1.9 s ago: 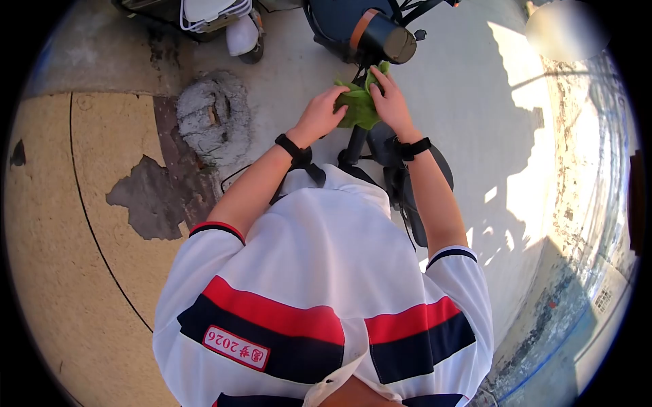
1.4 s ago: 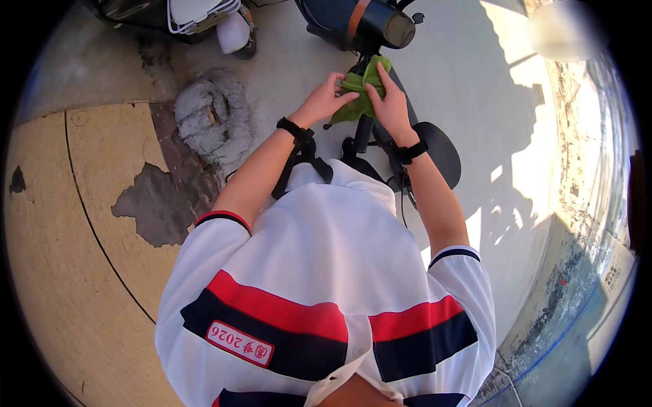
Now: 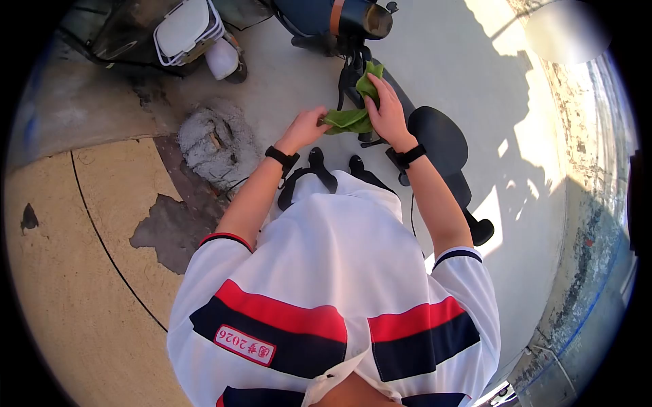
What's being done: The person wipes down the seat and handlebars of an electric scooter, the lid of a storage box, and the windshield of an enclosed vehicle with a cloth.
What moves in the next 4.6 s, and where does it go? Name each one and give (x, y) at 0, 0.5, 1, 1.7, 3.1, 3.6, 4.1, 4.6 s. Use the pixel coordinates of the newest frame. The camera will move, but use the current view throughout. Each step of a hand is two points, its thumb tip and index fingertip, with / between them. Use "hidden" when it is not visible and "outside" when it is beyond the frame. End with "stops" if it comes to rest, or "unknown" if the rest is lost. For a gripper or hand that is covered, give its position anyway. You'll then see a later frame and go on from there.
green cloth: (356, 117) (372, 101) (363, 125) (356, 126) (351, 128) (360, 125) (378, 117) (370, 117)
left hand: (329, 124)/(324, 118) (364, 100)/(361, 83) (346, 107)/(343, 102) (332, 119)/(326, 107) (339, 115)/(339, 107) (332, 107)/(333, 95) (368, 101)/(370, 75) (360, 101)/(349, 70)
right hand: (368, 99)/(370, 75) (381, 109)/(383, 91) (381, 124)/(379, 113) (369, 123)/(370, 106) (361, 116)/(375, 105) (389, 114)/(393, 111) (409, 106)/(414, 98) (393, 100)/(399, 83)

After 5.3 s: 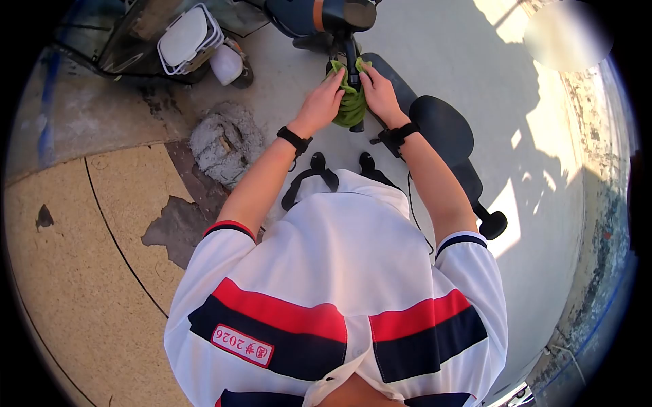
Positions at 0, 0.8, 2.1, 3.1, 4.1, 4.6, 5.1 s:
green cloth: (350, 105) (347, 103) (352, 100) (358, 106) (197, 147) (183, 128) (180, 73)
left hand: (342, 91)/(343, 66) (328, 99)/(321, 77) (336, 81)/(338, 58) (332, 86)/(334, 74) (169, 164)/(167, 161) (160, 152)/(157, 152) (152, 97)/(151, 98)
right hand: (361, 75)/(361, 65) (364, 70)/(364, 61) (372, 73)/(372, 66) (382, 89)/(382, 86) (225, 122)/(225, 115) (209, 94)/(210, 87) (211, 48)/(213, 44)

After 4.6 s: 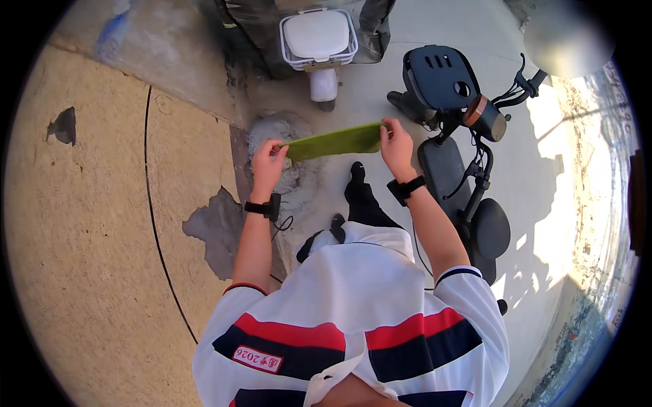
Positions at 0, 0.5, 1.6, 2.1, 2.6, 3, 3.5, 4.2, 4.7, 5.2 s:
green cloth: (334, 141) (337, 77) (313, 48) (317, 44) (323, 33) (330, 35) (323, 40) (310, 49) (326, 52) (332, 51)
left hand: (285, 147)/(280, 144) (293, 78)/(288, 78) (281, 48)/(281, 48) (303, 50)/(298, 39) (316, 39)/(301, 27) (327, 37)/(322, 22) (319, 54)/(316, 40) (302, 58)/(298, 44) (312, 57)/(315, 43) (317, 57)/(318, 44)
right hand: (381, 128)/(385, 122) (377, 76)/(380, 73) (345, 41)/(348, 38) (335, 40)/(332, 29) (341, 28)/(336, 19) (345, 29)/(344, 28) (332, 31)/(329, 22) (321, 55)/(311, 45) (346, 56)/(345, 45) (352, 49)/(357, 38)

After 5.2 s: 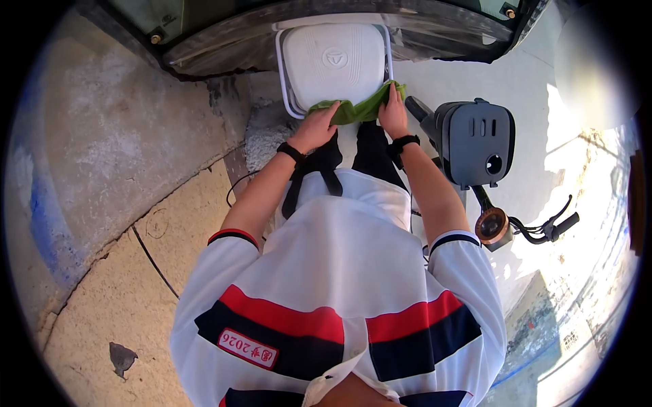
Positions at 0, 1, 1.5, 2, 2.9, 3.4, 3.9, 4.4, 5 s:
green cloth: (357, 110) (341, 81) (327, 90) (335, 96) (300, 68) (333, 57) (414, 12) (457, 12) (550, 252)
left hand: (336, 126)/(338, 101) (328, 92)/(315, 66) (322, 112)/(311, 84) (314, 103)/(309, 82) (224, 93)/(220, 88) (237, 62)/(236, 55) (317, 11)/outside outside unknown
right hand: (383, 103)/(394, 82) (359, 70)/(354, 44) (332, 96)/(314, 77) (350, 93)/(352, 66) (371, 58)/(374, 50) (426, 48)/(435, 38) (466, 23)/(482, 14) (496, 25)/(509, 17) (492, 71)/(531, 64)

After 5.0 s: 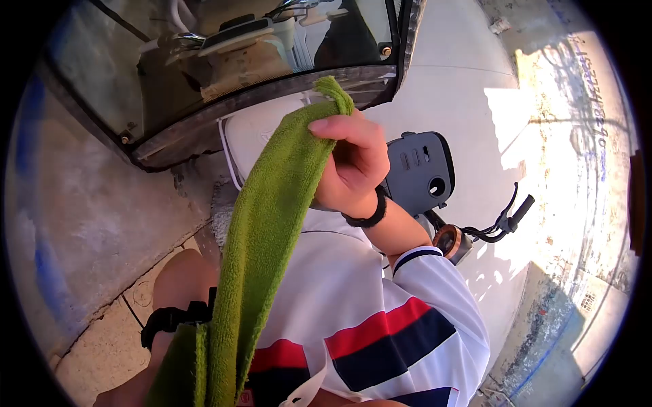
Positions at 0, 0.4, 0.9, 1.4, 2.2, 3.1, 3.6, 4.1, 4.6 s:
green cloth: (260, 234) (184, 272) (174, 257) (327, 88) (252, 89) (188, 105) (212, 84) (302, 56) (211, 81)
right hand: (301, 139)/(312, 125) (255, 169)/(257, 161) (273, 148)/(277, 135) (379, 77)/(391, 67) (293, 81)/(298, 58) (202, 101)/(188, 69) (234, 73)/(231, 36) (358, 55)/(371, 40) (242, 67)/(251, 35)

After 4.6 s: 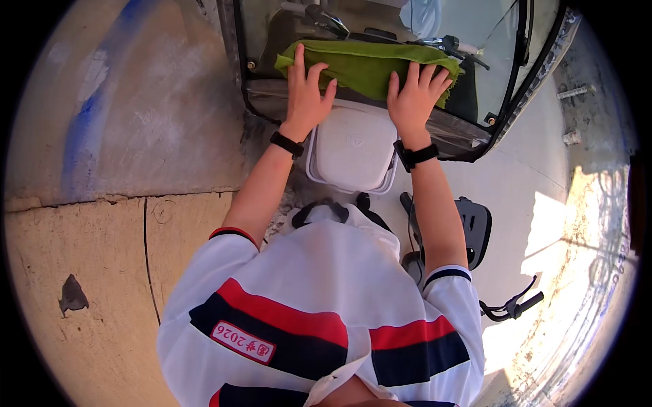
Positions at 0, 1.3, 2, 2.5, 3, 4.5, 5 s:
green cloth: (365, 68) (427, 78) (427, 74) (343, 45) (330, 40) (363, 66) (310, 70)
left hand: (333, 82)/(325, 67) (399, 85)/(400, 62) (392, 79)/(386, 45) (309, 55)/(286, 27) (302, 55)/(277, 26) (331, 80)/(321, 49) (291, 81)/(276, 59)
right hand: (393, 74)/(414, 55) (464, 93)/(483, 77) (458, 91)/(483, 74) (368, 44)/(390, 16) (352, 35)/(369, 8) (393, 75)/(419, 55) (319, 89)/(323, 60)

